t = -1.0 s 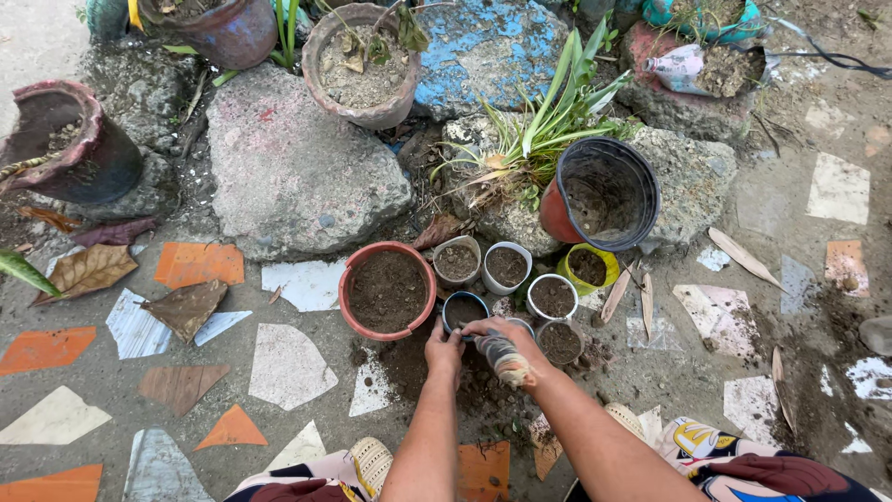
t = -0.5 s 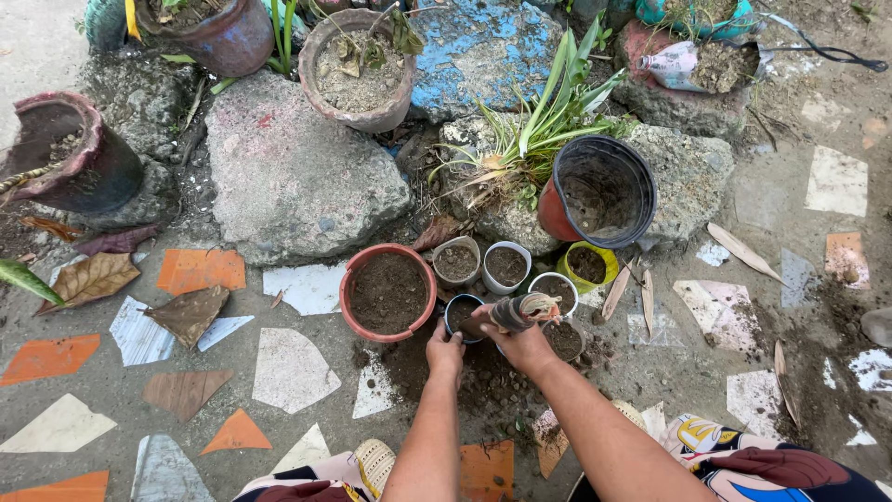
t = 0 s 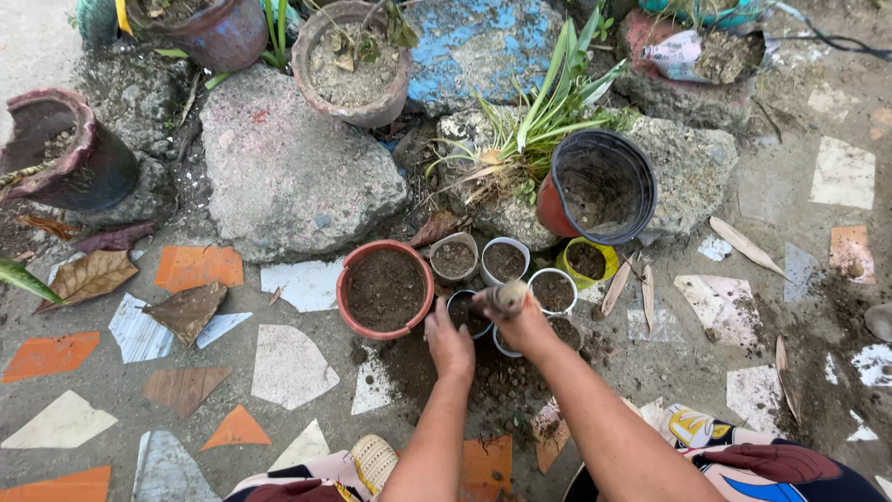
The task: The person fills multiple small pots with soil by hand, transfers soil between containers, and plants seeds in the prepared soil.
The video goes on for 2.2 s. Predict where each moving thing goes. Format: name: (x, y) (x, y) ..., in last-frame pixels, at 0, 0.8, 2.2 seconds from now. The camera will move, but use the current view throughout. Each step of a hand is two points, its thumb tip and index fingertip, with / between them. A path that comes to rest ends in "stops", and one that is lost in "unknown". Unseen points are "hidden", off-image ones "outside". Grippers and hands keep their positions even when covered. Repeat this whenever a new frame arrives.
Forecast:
garden trowel with wrapped handle: (502, 300) (537, 270) (488, 313)
left hand: (463, 329)/(447, 303) (475, 316)/(474, 312) (464, 330)/(459, 323)
right hand: (488, 312)/(480, 299) (503, 289)/(499, 272) (481, 312)/(469, 303)

